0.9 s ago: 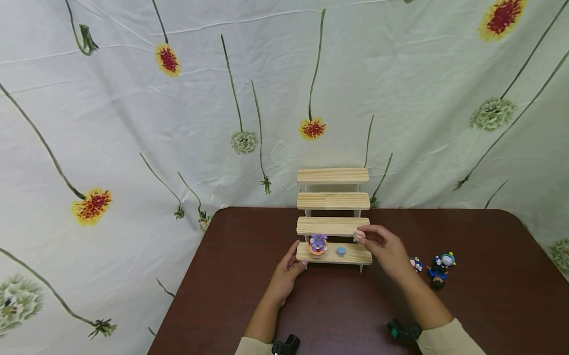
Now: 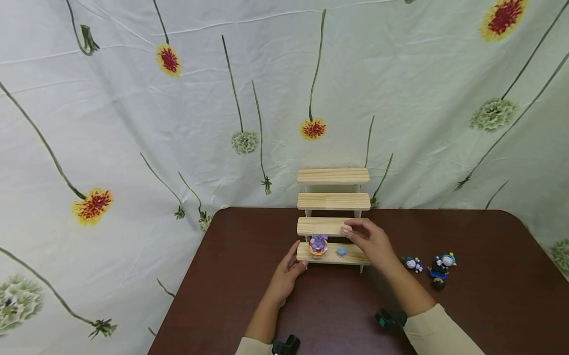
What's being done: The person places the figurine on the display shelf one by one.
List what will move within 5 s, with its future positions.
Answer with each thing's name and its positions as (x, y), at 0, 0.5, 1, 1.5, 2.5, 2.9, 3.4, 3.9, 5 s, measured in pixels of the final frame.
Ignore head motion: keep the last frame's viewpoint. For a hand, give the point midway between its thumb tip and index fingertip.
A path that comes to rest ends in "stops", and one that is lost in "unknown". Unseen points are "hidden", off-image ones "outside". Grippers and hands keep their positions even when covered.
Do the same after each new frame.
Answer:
small pink round-headed figurine: (347, 230) (340, 226) (336, 224) (332, 223) stops
right hand: (333, 226) (328, 223) (323, 221) (318, 220) (317, 220) (317, 218) (320, 218) (324, 218) (342, 216)

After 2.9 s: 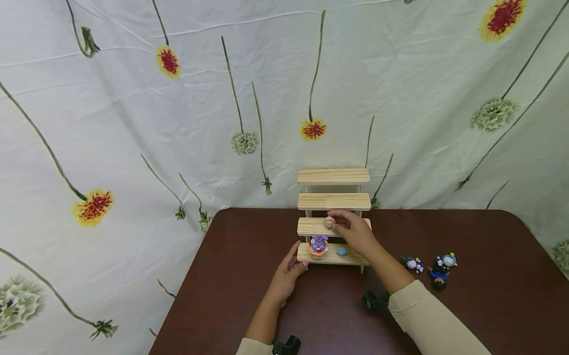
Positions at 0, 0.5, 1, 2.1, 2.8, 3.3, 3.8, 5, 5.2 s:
right hand: (318, 218) (320, 219) (324, 218) (342, 216) (356, 220) (365, 223) (372, 233) (394, 247) (397, 246)

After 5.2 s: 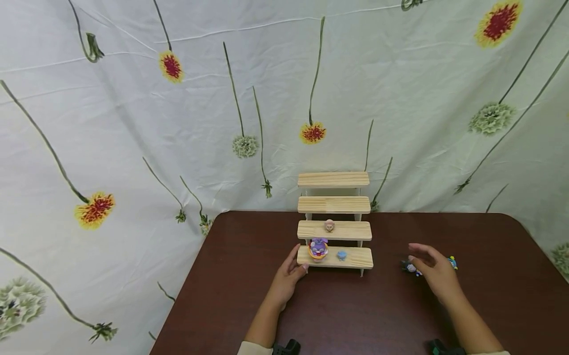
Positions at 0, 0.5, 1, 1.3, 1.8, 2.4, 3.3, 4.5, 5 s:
dark-hooded purple and white figurine: (411, 266) (411, 266) (411, 266) (411, 266) (411, 266) (411, 266) (410, 261) (405, 255) (402, 252)
right hand: (397, 249) (397, 253) (396, 258) (396, 261) (395, 263) (395, 262) (395, 256) (390, 249) (388, 246)

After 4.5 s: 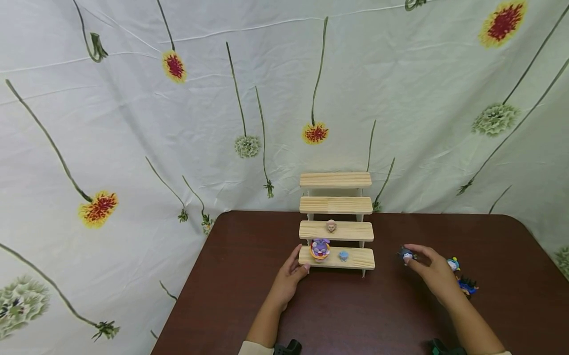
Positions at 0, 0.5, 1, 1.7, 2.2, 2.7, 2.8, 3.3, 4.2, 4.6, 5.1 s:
dark-hooded purple and white figurine: (407, 255) (404, 252) (400, 249) (393, 242) (386, 237) (380, 232) (377, 230) (369, 228) (355, 227) stops
right hand: (392, 250) (390, 246) (386, 242) (380, 237) (374, 232) (366, 227) (364, 226) (357, 224) (343, 222) stops

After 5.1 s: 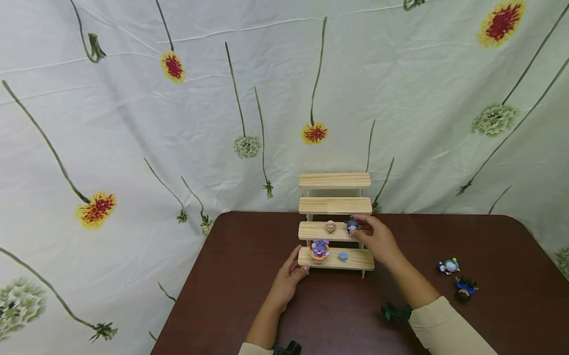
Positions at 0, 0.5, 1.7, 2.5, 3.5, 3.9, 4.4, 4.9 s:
right hand: (341, 223) (340, 223) (345, 221) (358, 223) (378, 232) (391, 236) (402, 242) (415, 249)

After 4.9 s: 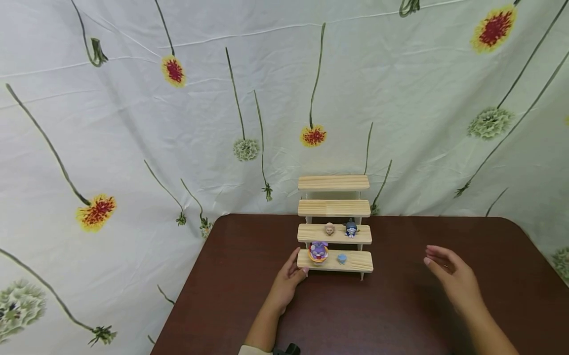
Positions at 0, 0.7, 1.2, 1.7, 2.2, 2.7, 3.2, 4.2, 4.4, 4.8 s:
right hand: (413, 251) (437, 262) (456, 267) (456, 272) (455, 276) (452, 279) (453, 281) (455, 279) (453, 278) (449, 271)

